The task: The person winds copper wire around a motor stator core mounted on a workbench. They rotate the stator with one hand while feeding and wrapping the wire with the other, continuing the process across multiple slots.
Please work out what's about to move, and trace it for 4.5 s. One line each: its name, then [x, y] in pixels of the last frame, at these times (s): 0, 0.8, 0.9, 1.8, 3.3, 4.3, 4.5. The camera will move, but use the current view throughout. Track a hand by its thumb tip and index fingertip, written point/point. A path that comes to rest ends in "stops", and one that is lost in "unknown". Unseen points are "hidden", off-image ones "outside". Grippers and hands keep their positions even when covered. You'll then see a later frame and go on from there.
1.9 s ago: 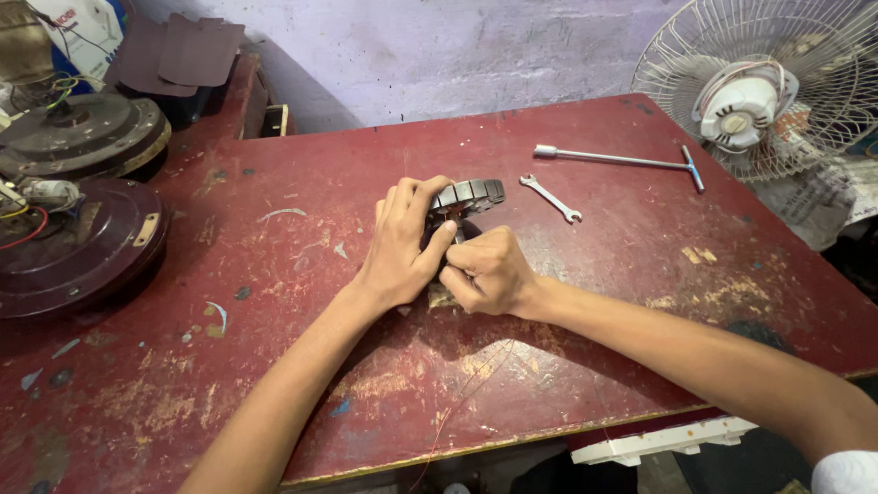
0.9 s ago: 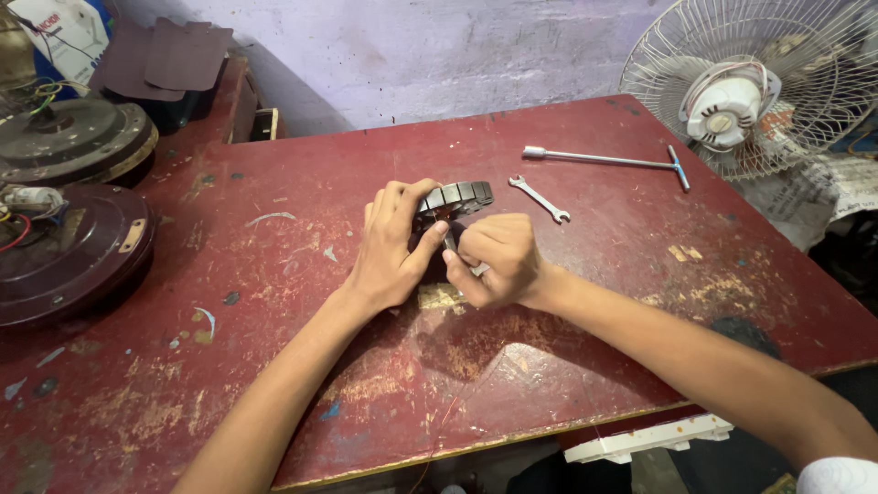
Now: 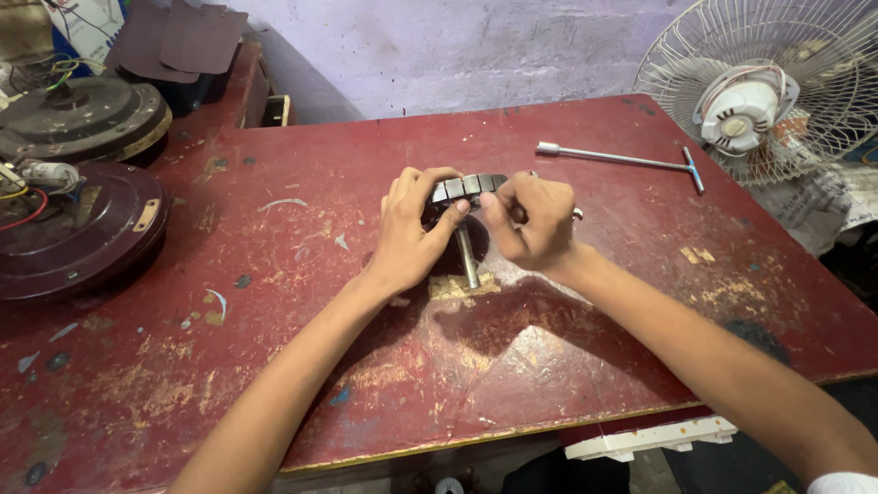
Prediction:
thin copper wire: [505, 302] [529, 275] [529, 275] [531, 271] [485, 297] [482, 304] [495, 304]
right hand: [491, 194]/[507, 210] [496, 158]/[511, 167] [499, 157]/[513, 169] [504, 155]/[520, 178] [450, 166]/[470, 157] [443, 148]/[470, 167] [466, 170]/[484, 176]

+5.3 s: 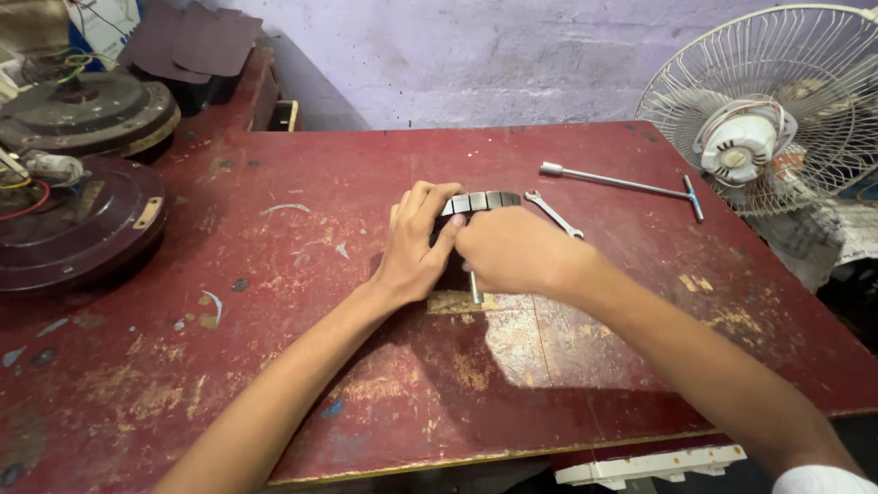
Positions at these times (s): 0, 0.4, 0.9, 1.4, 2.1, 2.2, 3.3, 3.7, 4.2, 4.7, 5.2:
thin copper wire: [538, 329] [553, 370] [563, 357] [580, 342] [576, 337] [578, 336] [568, 314] [561, 308] [568, 312] [554, 338] [529, 345]
left hand: [458, 222]/[459, 196] [471, 227]/[458, 196] [472, 230]/[457, 199] [474, 224]/[458, 198] [474, 225]/[458, 196] [479, 226]/[459, 197] [494, 226]/[463, 207] [493, 227]/[459, 208] [490, 225]/[458, 207] [485, 226]/[459, 203] [480, 225]/[461, 190]
right hand: [480, 266]/[489, 261] [477, 273]/[476, 277] [484, 275]/[505, 285] [510, 228]/[517, 231] [519, 190]/[523, 189] [518, 189]/[526, 183] [497, 176]/[503, 182] [493, 179]/[502, 189] [549, 186]/[546, 203] [492, 215]/[489, 207] [478, 244]/[478, 242]

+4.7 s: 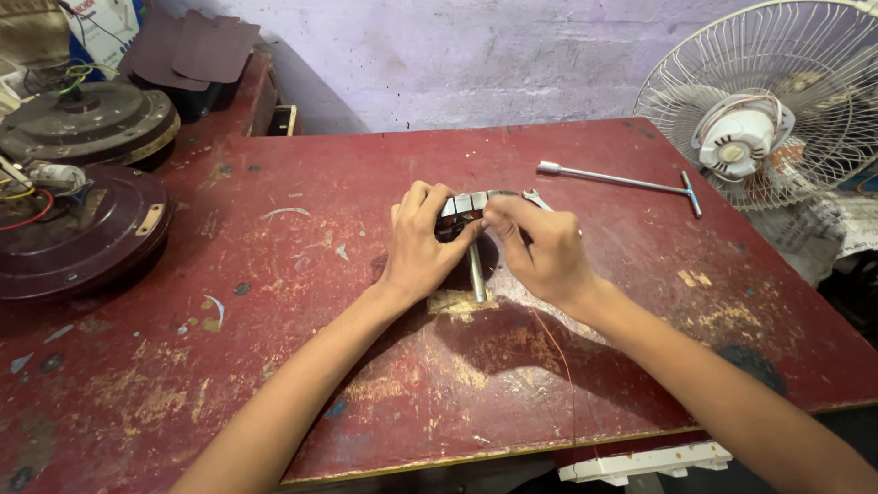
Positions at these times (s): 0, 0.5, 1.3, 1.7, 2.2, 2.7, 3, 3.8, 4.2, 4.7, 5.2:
thin copper wire: [551, 336] [528, 344] [517, 344] [519, 344] [519, 338] [544, 339] [552, 340] [522, 335] stops
left hand: [482, 225]/[456, 203] [477, 224]/[457, 190] [453, 232]/[459, 191] [455, 239]/[462, 192] [456, 240]/[460, 194] [469, 229]/[462, 188] [470, 226]/[466, 190] [466, 235]/[466, 171] [461, 238]/[465, 162] [464, 235]/[472, 166] [464, 235]/[472, 167]
right hand: [488, 214]/[486, 206] [475, 243]/[475, 241] [482, 229]/[504, 274] [478, 225]/[492, 262] [472, 226]/[499, 258] [482, 234]/[504, 253] [479, 240]/[498, 244] [469, 230]/[488, 179] [471, 224]/[479, 178] [469, 222]/[478, 185] [459, 219]/[472, 188]

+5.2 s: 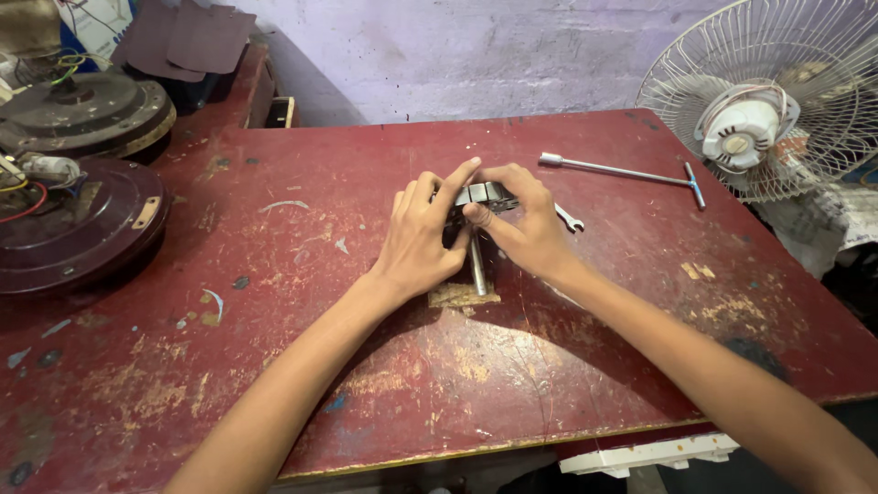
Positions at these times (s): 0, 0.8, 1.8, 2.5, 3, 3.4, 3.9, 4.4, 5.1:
motor stator core with shaft: [476, 198] [483, 199] [480, 202] [480, 201] [482, 201] [482, 201] [481, 202] [484, 200] [459, 212]
thin copper wire: [525, 329] [528, 327] [534, 332] [529, 330] [531, 325] [532, 327] [530, 321] [528, 316] [545, 280]
left hand: [468, 228]/[476, 159] [470, 227]/[473, 175] [465, 232]/[464, 184] [467, 231]/[462, 184] [468, 230]/[463, 186] [473, 230]/[467, 186] [473, 230]/[466, 186] [482, 220]/[464, 190] [362, 141]/[357, 179]
right hand: [463, 212]/[476, 180] [472, 217]/[479, 183] [467, 224]/[479, 184] [476, 219]/[486, 184] [476, 219]/[481, 186] [478, 217]/[482, 182] [476, 219]/[482, 182] [479, 215]/[483, 180] [557, 159]/[573, 171]

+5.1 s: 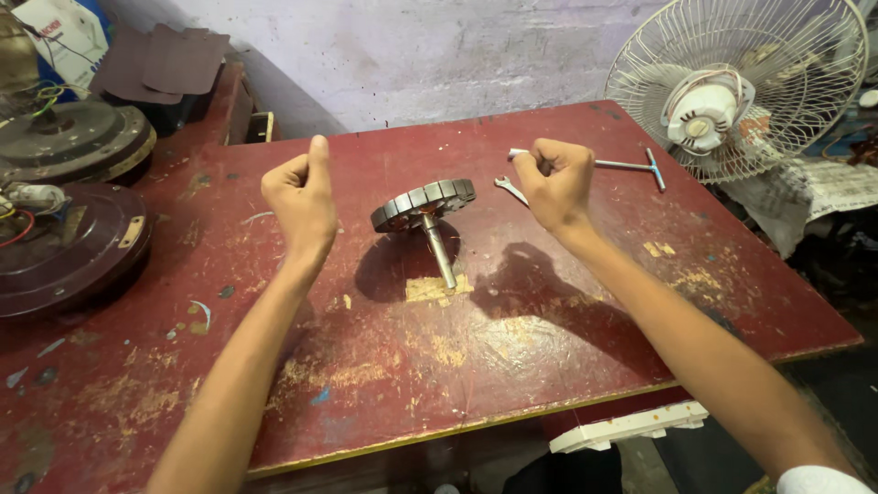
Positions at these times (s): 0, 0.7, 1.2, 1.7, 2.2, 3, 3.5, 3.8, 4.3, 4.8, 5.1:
thin copper wire: [513, 269] [504, 295] [501, 305] [509, 305] [507, 306] [497, 315] [474, 319] [472, 322] [476, 327] [479, 330] [488, 334]
left hand: [325, 148]/[325, 185] [391, 174]/[400, 197] [424, 213]/[421, 189] [441, 213]/[422, 186] [439, 212]/[423, 186] [426, 220]/[413, 188] [418, 224]/[424, 171] [424, 219]/[419, 182] [413, 234]/[415, 186] [430, 218]/[418, 184] [431, 217]/[418, 184]
right hand: [513, 153]/[531, 163] [476, 192]/[504, 222] [461, 219]/[470, 242] [467, 187]/[459, 207] [473, 185]/[450, 168] [472, 194]/[476, 172] [440, 217]/[432, 194] [440, 225]/[438, 212] [442, 243]/[437, 236] [464, 249]/[445, 242] [459, 259]/[446, 251]

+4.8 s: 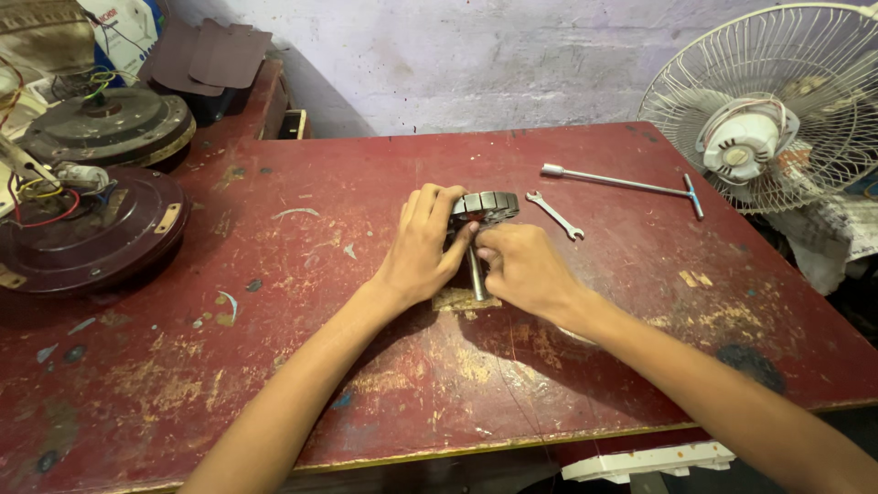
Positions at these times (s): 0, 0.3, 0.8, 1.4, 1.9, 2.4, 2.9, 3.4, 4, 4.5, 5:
thin copper wire: [510, 343] [521, 347] [537, 326] [552, 329] [541, 324] [549, 313] [548, 305] [528, 330] [532, 330] [532, 331] [522, 329]
left hand: [470, 226]/[462, 191] [471, 224]/[461, 191] [468, 221]/[460, 190] [479, 222]/[459, 198] [480, 223]/[460, 200] [477, 224]/[459, 199] [477, 222]/[461, 198] [478, 221]/[456, 200] [478, 221]/[459, 192] [478, 224]/[460, 192] [470, 228]/[469, 167]
right hand: [500, 259]/[481, 250] [495, 269]/[482, 260] [519, 229]/[520, 239] [523, 191]/[514, 213] [529, 204]/[514, 212] [547, 216]/[534, 225] [526, 172]/[514, 165] [496, 202]/[495, 184] [499, 204]/[508, 180] [504, 194]/[509, 164] [486, 204]/[490, 190]

